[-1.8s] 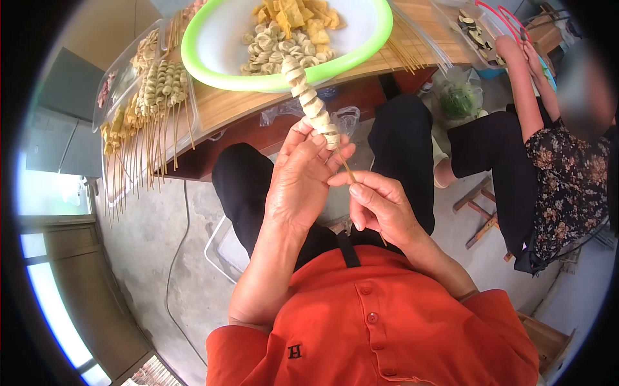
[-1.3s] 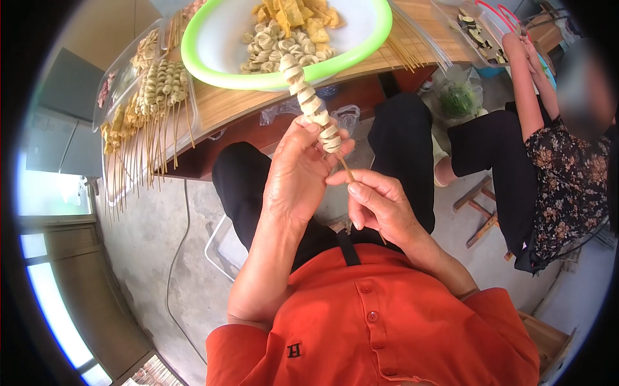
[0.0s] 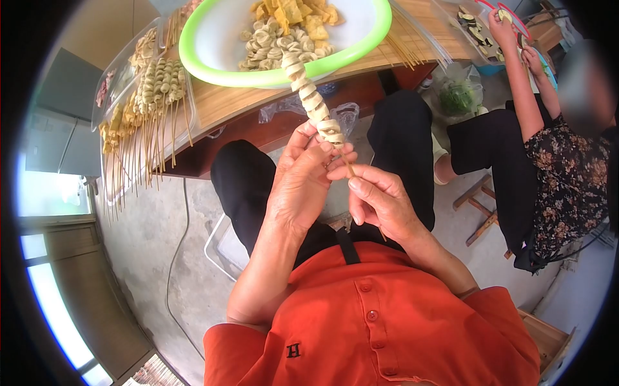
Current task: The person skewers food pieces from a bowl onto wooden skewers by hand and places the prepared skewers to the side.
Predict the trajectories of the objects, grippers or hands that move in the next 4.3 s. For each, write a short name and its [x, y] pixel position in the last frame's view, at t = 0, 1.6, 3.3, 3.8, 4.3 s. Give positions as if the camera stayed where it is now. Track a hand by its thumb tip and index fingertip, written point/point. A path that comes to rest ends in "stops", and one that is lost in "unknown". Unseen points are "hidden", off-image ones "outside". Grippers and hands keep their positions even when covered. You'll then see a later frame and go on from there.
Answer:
skewer filled with pale spiral tofu: [327, 125] [326, 129] [323, 129] [324, 131] [321, 136]
left hand: [326, 144]/[324, 124] [298, 117]/[301, 102] [301, 106]/[305, 101] [282, 103]/[291, 94] [271, 95]/[281, 87]
right hand: [355, 177]/[331, 175] [358, 178]/[330, 180] [359, 178]/[329, 184] [360, 179]/[329, 186] [358, 184]/[328, 190]

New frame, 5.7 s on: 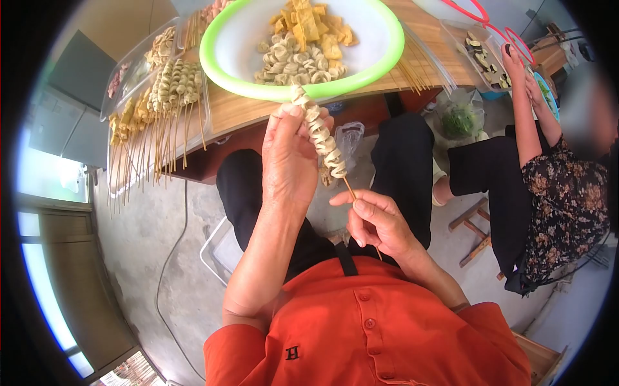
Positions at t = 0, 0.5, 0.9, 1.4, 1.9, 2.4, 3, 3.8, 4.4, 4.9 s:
skewer filled with pale spiral tofu: [331, 152] [332, 153] [353, 91] [306, 58] [120, 85] [145, 99] stops
left hand: [294, 108]/[300, 99] [300, 111]/[303, 103] [297, 151]/[309, 152] [333, 189]/[340, 176] [128, 160]/[131, 155] [142, 155]/[142, 149] [138, 149]/[130, 138] [201, 61]/[218, 25] [136, 131]/[140, 117] [137, 137]/[141, 120]
right hand: [360, 198]/[333, 203] [362, 200]/[333, 205] [376, 156]/[345, 152] [326, 131]/[293, 119] [351, 154]/[329, 156] [357, 155]/[338, 159] [354, 154]/[334, 157] [368, 156]/[349, 158] [360, 158]/[343, 162] [362, 161]/[344, 163]

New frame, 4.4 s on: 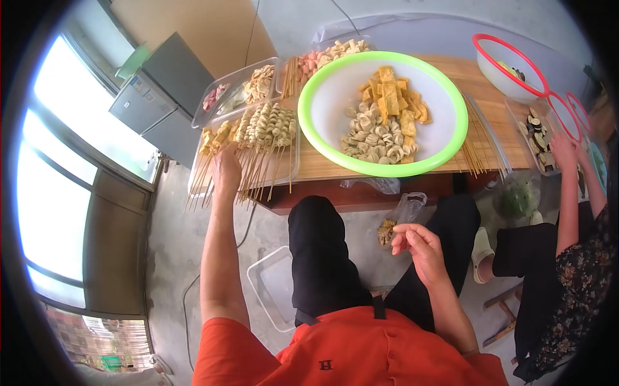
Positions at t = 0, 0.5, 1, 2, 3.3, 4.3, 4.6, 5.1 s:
thin wooden skewer: hidden hidden hidden [480, 157] [453, 204] [449, 205] [447, 204] [455, 174]
pale spiral tofu piece: hidden hidden hidden hidden hidden [359, 109] [347, 84] [403, 168]
left hand: [231, 155]/[236, 144] [230, 158]/[235, 145] [311, 118]/[311, 98] [376, 137]/[374, 125] [415, 146]/[418, 129] [355, 112]/[353, 109] [339, 89]/[345, 86] [397, 183]/[409, 160]
right hand: [410, 231]/[396, 231] [411, 234]/[397, 232] [460, 219]/[447, 213] [480, 176]/[481, 185] [435, 230]/[424, 233] [434, 230]/[425, 232] [433, 230]/[423, 234] [443, 189]/[430, 178]

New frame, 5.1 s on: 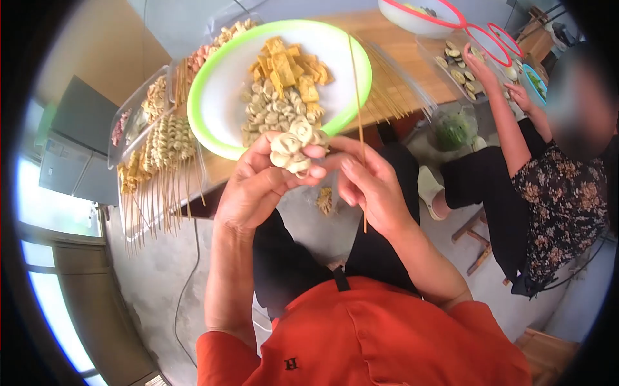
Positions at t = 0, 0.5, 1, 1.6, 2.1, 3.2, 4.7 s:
thin wooden skewer: [361, 133] [348, 151] [328, 179] [343, 206] [324, 238] [348, 225] [355, 228]
pale spiral tofu piece: [295, 147] [310, 202] [305, 226] [267, 203] [266, 202] [265, 226] [282, 241]
left hand: [289, 167]/[298, 136] [308, 224]/[320, 195] [296, 209]/[324, 209] [248, 190]/[267, 187] [247, 191]/[264, 185] [277, 227]/[280, 215] [299, 250]/[301, 233]
right hand: [350, 155]/[333, 146] [330, 188]/[324, 176] [321, 213]/[313, 202] [336, 236]/[325, 240] [341, 269]/[339, 266] [385, 233]/[372, 222] [392, 227]/[374, 217]

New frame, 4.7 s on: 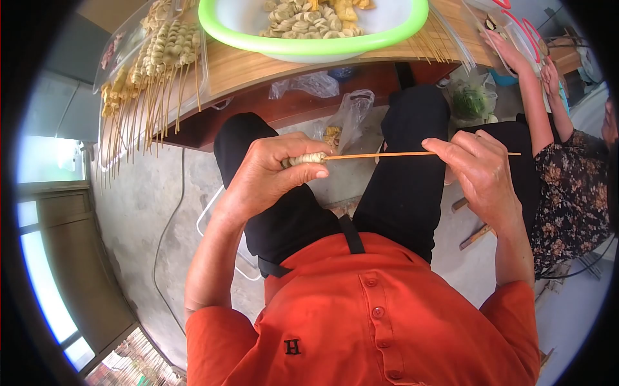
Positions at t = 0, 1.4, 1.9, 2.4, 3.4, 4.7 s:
thin wooden skewer: [406, 153] [402, 156] [398, 154] [399, 160] [386, 155] [379, 147]
pale spiral tofu piece: [305, 159] [316, 162] [316, 159] [320, 167] [315, 160] [325, 124]
left hand: [328, 173]/[331, 152] [321, 180]/[330, 153] [305, 174]/[320, 139] [314, 175]/[330, 155] [298, 172]/[310, 148] [306, 129]/[308, 106]
right hand: [450, 160]/[436, 142] [434, 162]/[424, 150] [435, 162]/[426, 151] [433, 162]/[424, 152] [426, 162]/[414, 149] [416, 172]/[405, 168]

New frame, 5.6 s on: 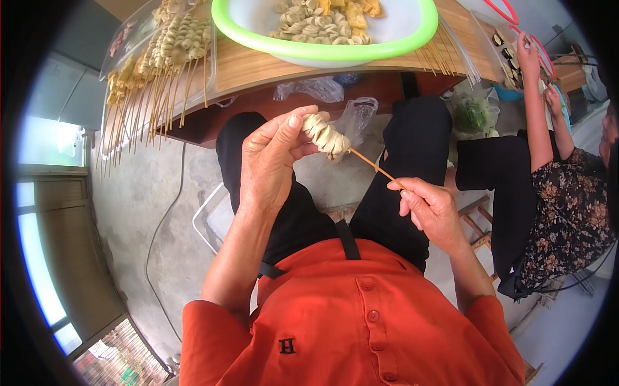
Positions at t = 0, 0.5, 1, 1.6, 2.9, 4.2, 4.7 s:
thin wooden skewer: [375, 167] [372, 168] [370, 165] [359, 167] [402, 134] hidden [393, 130]
pale spiral tofu piece: [326, 135] [328, 135] [340, 136] [325, 119] [385, 86] hidden [379, 97]
left hand: [296, 118]/[311, 109] [301, 119]/[313, 108] [320, 117]/[330, 110] [275, 82]/[323, 67] outside [275, 4]/[284, 3] [276, 13]/[281, 10]
right hand: [405, 194]/[394, 188] [401, 197]/[388, 191] [395, 193]/[379, 188] [378, 193]/[359, 190] [410, 163]/[391, 160] unknown

